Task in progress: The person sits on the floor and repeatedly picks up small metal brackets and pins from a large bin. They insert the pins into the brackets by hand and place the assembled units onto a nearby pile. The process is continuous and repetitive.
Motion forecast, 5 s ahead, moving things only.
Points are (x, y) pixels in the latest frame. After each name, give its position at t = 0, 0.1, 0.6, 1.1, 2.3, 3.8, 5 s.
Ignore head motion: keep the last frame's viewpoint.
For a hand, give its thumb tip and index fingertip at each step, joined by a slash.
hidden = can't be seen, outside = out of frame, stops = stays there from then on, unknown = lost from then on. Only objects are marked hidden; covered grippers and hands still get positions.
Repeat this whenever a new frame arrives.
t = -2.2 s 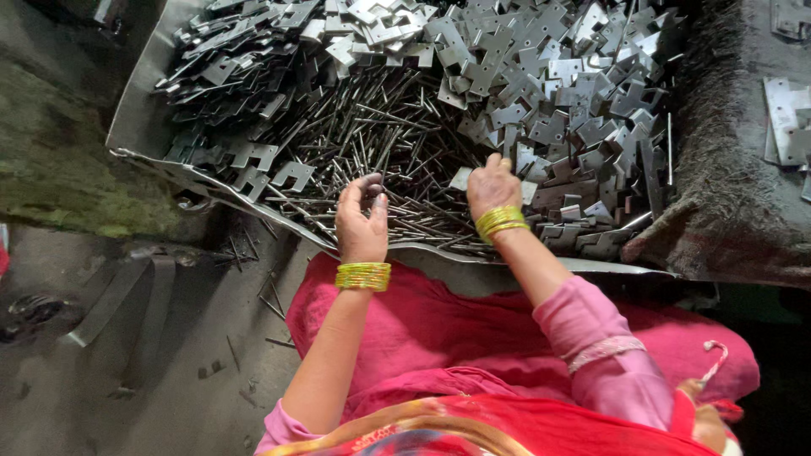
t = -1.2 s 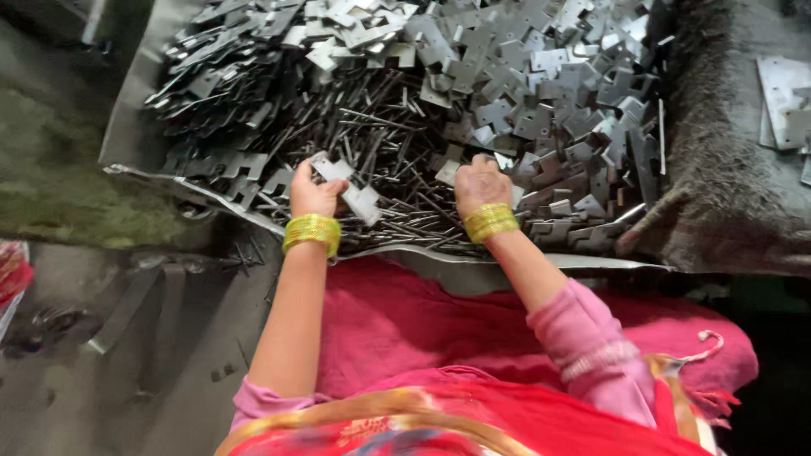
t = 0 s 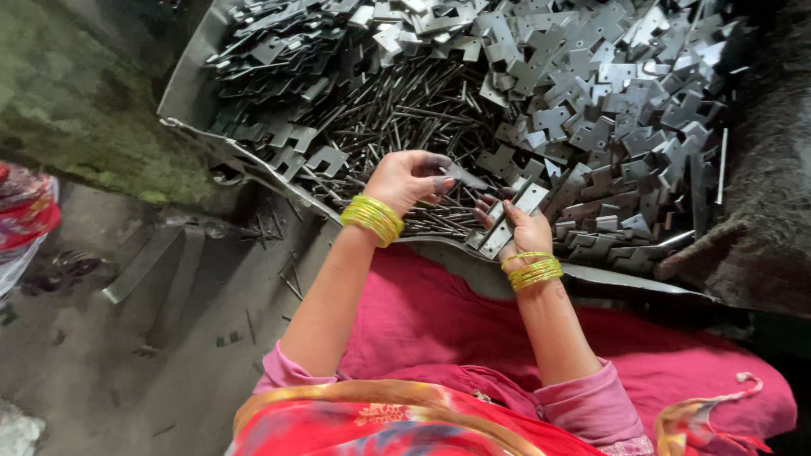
notched steel hinge leaf: (514, 220) (519, 220) (504, 203) (456, 221) (512, 162) (523, 240) (810, 168)
steel hinge pin: (506, 213) (510, 212) hidden hidden hidden (512, 231) hidden
notched steel hinge leaf: (461, 175) (450, 160) (489, 178) (450, 211) (475, 189) (486, 181) outside
left hand: (447, 177)/(447, 167) (456, 167)/(449, 158) (489, 175)/(476, 147) (436, 214)/(439, 198) (440, 215)/(447, 206) (482, 168)/(478, 160) (291, 153)/(287, 160)
right hand: (506, 201)/(503, 191) (510, 202)/(507, 191) (504, 183)/(490, 177) (469, 222)/(471, 199) (518, 176)/(454, 176) (534, 211)/(518, 208) outside

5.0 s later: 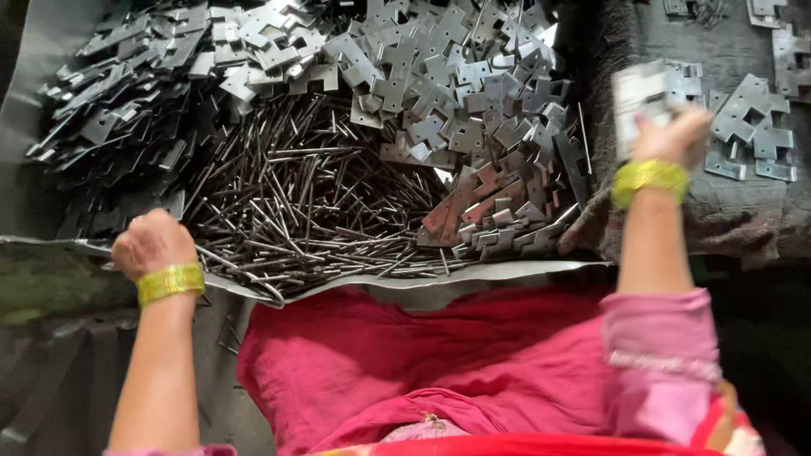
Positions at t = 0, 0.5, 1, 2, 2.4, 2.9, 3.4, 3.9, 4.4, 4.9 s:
notched steel hinge leaf: (630, 111) (711, 44) hidden hidden hidden hidden hidden hidden hidden hidden
notched steel hinge leaf: (655, 99) (741, 32) hidden hidden hidden hidden hidden hidden hidden hidden
notched steel hinge leaf: (162, 210) (149, 200) (402, 188) (509, 214) (451, 223) (385, 216) (323, 254) (429, 180) (661, 30) hidden
steel hinge pin: hidden hidden hidden (500, 199) (443, 211) hidden hidden hidden hidden hidden
notched steel hinge leaf: hidden hidden hidden (398, 139) (379, 134) (361, 227) (313, 247) (446, 170) (684, 18) hidden
notched steel hinge leaf: hidden hidden hidden hidden hidden hidden hidden hidden (258, 212) (418, 221)
left hand: (161, 225)/(160, 233) (169, 220)/(168, 237) (387, 222)/(387, 224) (393, 156)/(387, 139) (371, 160)/(365, 156) (365, 279)/(367, 245) (303, 262)/(304, 241) (175, 202)/(139, 203) (284, 235)/(249, 211) (392, 261)/(377, 229)
right hand: (636, 119)/(654, 112) (711, 53)/(755, 55) (481, 173)/(446, 194) (496, 189)/(487, 187) (445, 199)/(437, 191) (389, 201)/(363, 203) (334, 239)/(328, 204) (446, 190)/(452, 177) (661, 45)/(704, 44) (416, 201)/(395, 198)

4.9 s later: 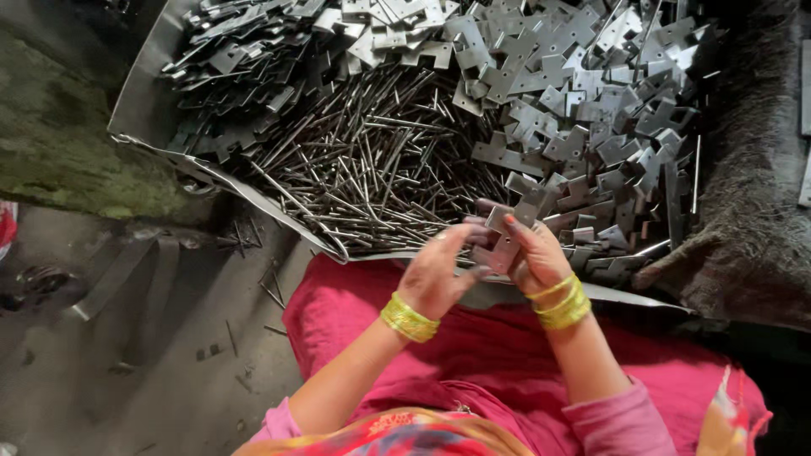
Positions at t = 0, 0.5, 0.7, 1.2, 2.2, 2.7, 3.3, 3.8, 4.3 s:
notched steel hinge leaf: (509, 233) (482, 176) (482, 182) (793, 208) (435, 229) (410, 213) outside hidden hidden
steel hinge pin: hidden hidden hidden (712, 194) (417, 221) hidden hidden hidden hidden
notched steel hinge leaf: hidden hidden hidden hidden (405, 234) (420, 199) outside hidden hidden
notched steel hinge leaf: hidden hidden hidden hidden hidden hidden (373, 135) (475, 159) (499, 161)
left hand: (479, 266)/(476, 232) (387, 224)/(382, 211) (398, 204)/(393, 195) (520, 146)/(515, 131) (417, 242)/(407, 228) (326, 139)/(319, 141) (358, 150)/(355, 143) (473, 183)/(466, 185) (373, 213)/(370, 201)
right hand: (515, 213)/(492, 204) (482, 178)/(484, 176) (480, 182)/(483, 184) (721, 186)/(726, 193) (427, 211)/(421, 206) (421, 219)/(422, 203) outside (643, 158)/(619, 151) (482, 158)/(478, 147)

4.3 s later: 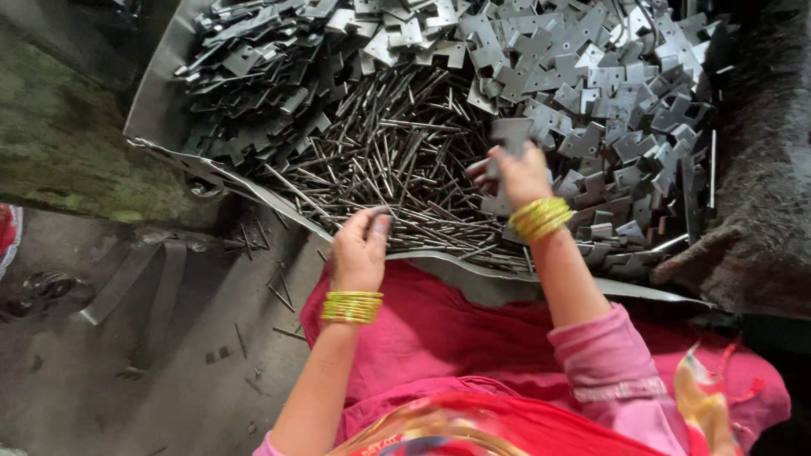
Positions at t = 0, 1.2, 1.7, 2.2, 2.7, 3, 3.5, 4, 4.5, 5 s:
notched steel hinge leaf: (507, 158) (489, 171) (520, 137) (643, 130) (628, 251) (533, 234) (523, 222) (449, 245) (539, 215) outside
steel hinge pin: hidden hidden hidden (565, 136) (626, 248) (523, 227) hidden hidden hidden hidden
notched steel hinge leaf: hidden hidden hidden hidden (521, 182) (454, 177) (505, 221) (441, 235) (560, 203) outside
left hand: (385, 212)/(381, 200) (411, 257)/(408, 242) (400, 257)/(402, 249) (464, 242)/(461, 238) (495, 193)/(484, 191) (437, 180)/(433, 170) (501, 280)/(517, 257) (427, 250)/(434, 240) (320, 118)/(322, 127) (372, 173)/(371, 162)
right hand: (490, 155)/(485, 145) (542, 140)/(502, 136) (498, 153)/(502, 153) (600, 153)/(622, 149) (640, 224)/(629, 214) (526, 213)/(524, 204) (522, 204)/(498, 198) (456, 236)/(461, 213) (550, 223)/(556, 211) outside

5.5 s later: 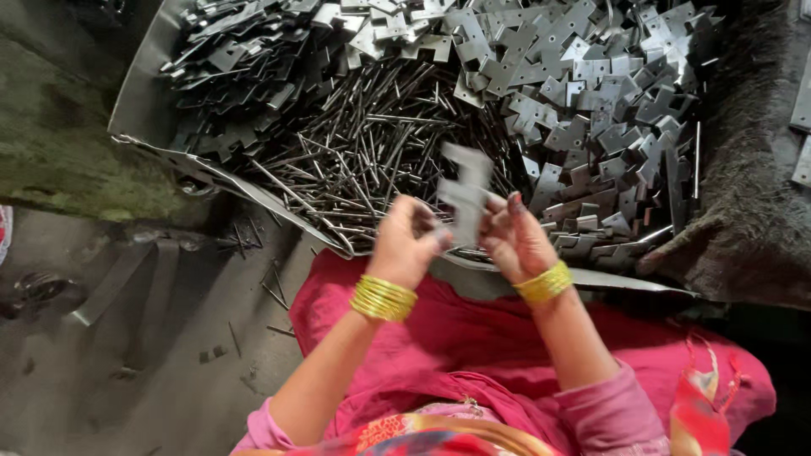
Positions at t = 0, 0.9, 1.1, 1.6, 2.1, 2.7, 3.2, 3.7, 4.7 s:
notched steel hinge leaf: (464, 194) (474, 175) (458, 197) (655, 134) (564, 230) (469, 228) (378, 236) (527, 215) (771, 107)
steel hinge pin: hidden hidden hidden (558, 149) (548, 227) (456, 218) hidden hidden hidden
notched steel hinge leaf: hidden hidden hidden hidden (509, 218) (435, 226) (371, 227) (548, 208) (806, 99)
left hand: (447, 235)/(431, 219) (387, 218)/(383, 211) (371, 218)/(372, 207) (492, 224)/(489, 217) (511, 226)/(506, 214) (440, 230)/(436, 220) (360, 236)/(364, 222) (277, 119)/(278, 125) (377, 212)/(371, 191)
right hand: (520, 197)/(470, 189) (479, 189)/(476, 182) (448, 202)/(454, 204) (611, 143)/(627, 133) (570, 205)/(561, 198) (482, 199)/(458, 197) (392, 232)/(389, 204) (542, 225)/(547, 214) (784, 110)/outside

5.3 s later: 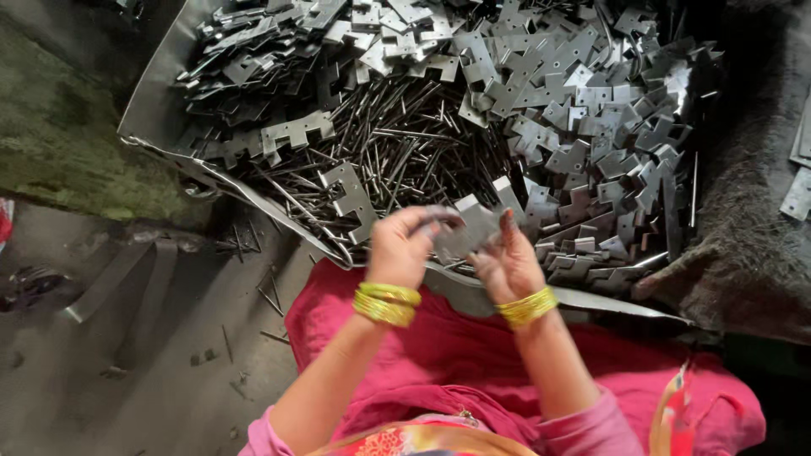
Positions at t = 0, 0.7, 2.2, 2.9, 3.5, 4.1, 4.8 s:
notched steel hinge leaf: (476, 220) (486, 205) (505, 252) (469, 283) outside hidden hidden
notched steel hinge leaf: hidden hidden (475, 226) (467, 272) outside hidden hidden
notched steel hinge leaf: (351, 200) (351, 200) (351, 200) (351, 200) (398, 201) (519, 233) (547, 192)
left hand: (437, 222)/(443, 207) (408, 272)/(411, 263) (468, 247)/(454, 213) (452, 274)/(454, 263) (392, 230)/(370, 201) (470, 274)/(460, 244) (429, 241)/(422, 232)
right hand: (514, 208)/(485, 205) (475, 211)/(481, 215) (530, 224)/(505, 214) (487, 285)/(487, 262) outside (519, 215)/(502, 202) (549, 199)/(557, 204)

